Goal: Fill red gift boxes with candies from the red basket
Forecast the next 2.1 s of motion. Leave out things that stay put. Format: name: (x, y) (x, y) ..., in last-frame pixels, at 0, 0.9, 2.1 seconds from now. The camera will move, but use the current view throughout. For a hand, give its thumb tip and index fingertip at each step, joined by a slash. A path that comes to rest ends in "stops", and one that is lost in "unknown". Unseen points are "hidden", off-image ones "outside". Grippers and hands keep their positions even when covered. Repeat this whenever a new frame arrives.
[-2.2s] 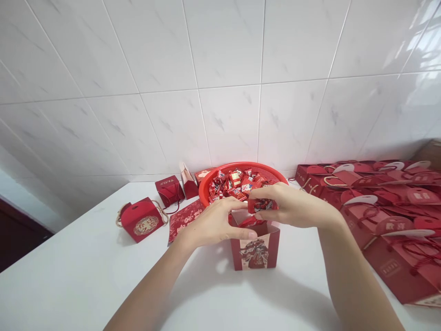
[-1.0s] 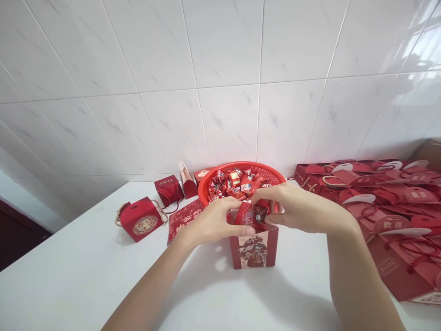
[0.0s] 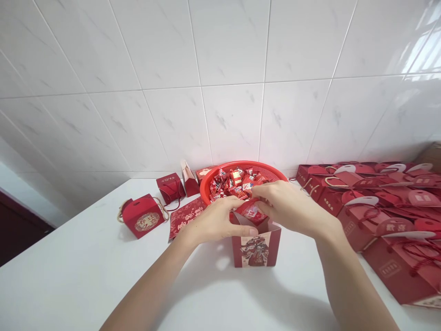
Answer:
left hand: (260, 232)/(247, 221) (259, 233)/(260, 208) (251, 239)/(257, 231)
right hand: (267, 200)/(269, 209) (259, 204)/(265, 213) (267, 220)/(273, 227)

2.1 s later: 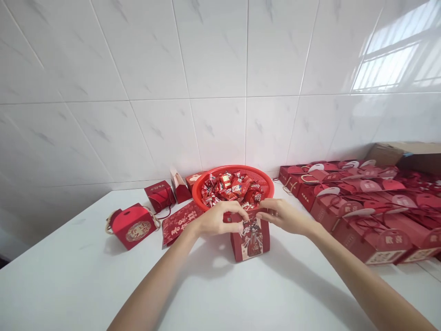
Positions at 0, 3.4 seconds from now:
red gift box with red cord: (160, 196) (192, 193)
left hand: (243, 230)/(248, 224) (169, 176)/(171, 176)
right hand: (256, 214)/(260, 219) outside

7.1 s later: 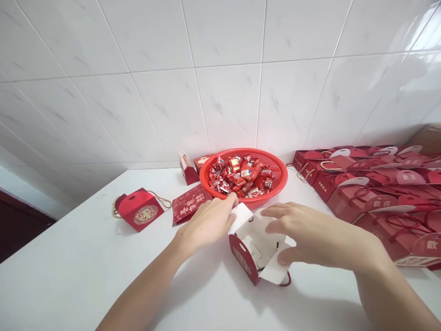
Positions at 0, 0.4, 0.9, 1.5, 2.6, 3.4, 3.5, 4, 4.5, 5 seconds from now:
red gift box with red cord: (256, 246) (259, 249) (256, 236) (258, 230) stops
left hand: (231, 213)/(234, 212) (245, 224)/(232, 231) (248, 260)/(248, 219) (245, 196)/(248, 192) (244, 198)/(253, 193) (249, 162)/(250, 152) (249, 161)/(249, 151) (249, 148)/(256, 155) (257, 151)/(261, 153) (248, 194)/(252, 190)
right hand: (279, 250)/(278, 247) (283, 258)/(265, 227) (271, 245)/(263, 220) (262, 173)/(257, 174) (255, 177)/(253, 176) (247, 168)/(247, 166) (245, 169)/(246, 164) (249, 166)/(252, 161) (253, 160)/(252, 159) (258, 155)/(260, 159)

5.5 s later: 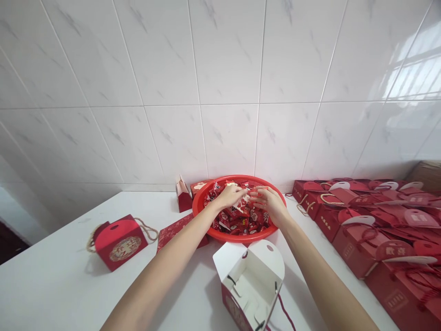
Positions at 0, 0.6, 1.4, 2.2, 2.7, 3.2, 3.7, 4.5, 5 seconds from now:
handful of red wrapped candies: (258, 199) (256, 209) (263, 198) (264, 194) (266, 190) (265, 190) (266, 191) (261, 191) (264, 188)
left hand: (248, 190)/(239, 201) (247, 194)/(256, 190) (252, 220)/(250, 219) (262, 197)/(250, 206) (240, 220)/(247, 213) (246, 204)/(243, 207) (249, 190)/(236, 192) (254, 199)/(246, 188) (245, 189)/(253, 192)
right hand: (258, 191)/(256, 189) (249, 199)/(246, 194) (264, 192)/(266, 185) (255, 190)/(258, 191) (258, 187)/(265, 188) (258, 187)/(264, 187) (257, 188)/(262, 187) (254, 190)/(257, 188) (257, 185)/(261, 186)

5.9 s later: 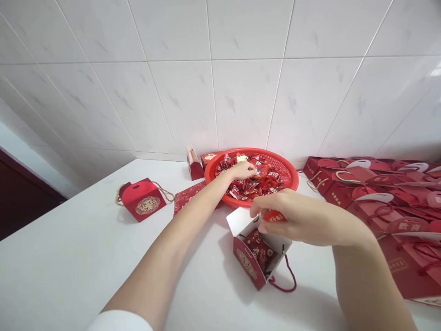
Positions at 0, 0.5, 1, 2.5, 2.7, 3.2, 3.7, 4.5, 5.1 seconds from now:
red gift box with red cord: (258, 252) (258, 252) (258, 252) (261, 260) (250, 272) (245, 254) (243, 252) (251, 255) (257, 258)
handful of red wrapped candies: (264, 236) (262, 250) (262, 250) hidden hidden hidden hidden hidden hidden
left hand: (256, 175)/(253, 178) (256, 176)/(253, 177) (263, 173)/(264, 178) (253, 283)/(272, 262) (254, 281)/(268, 239) (252, 258)/(245, 239) (250, 249)/(241, 236) (245, 241)/(267, 242) (244, 233)/(267, 237)
right hand: (263, 226)/(255, 225) (272, 227)/(252, 214) unknown

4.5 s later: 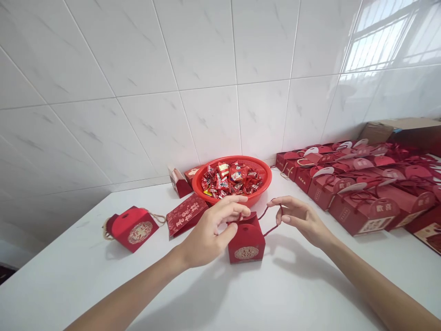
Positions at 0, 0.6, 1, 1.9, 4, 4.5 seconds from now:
red gift box with red cord: (246, 239) (251, 239) (247, 245) outside hidden hidden
red gift box with tan rope: (133, 229) (133, 229) (133, 229) (133, 229) (137, 249) (158, 282)
left hand: (237, 223)/(253, 218) (235, 218)/(252, 214) (240, 214)/(250, 213) (244, 226)/(255, 226) (128, 233)/(139, 225) (155, 275)/(174, 232)
right hand: (281, 215)/(272, 204) (267, 215)/(260, 198) (246, 223)/(238, 196) outside unknown

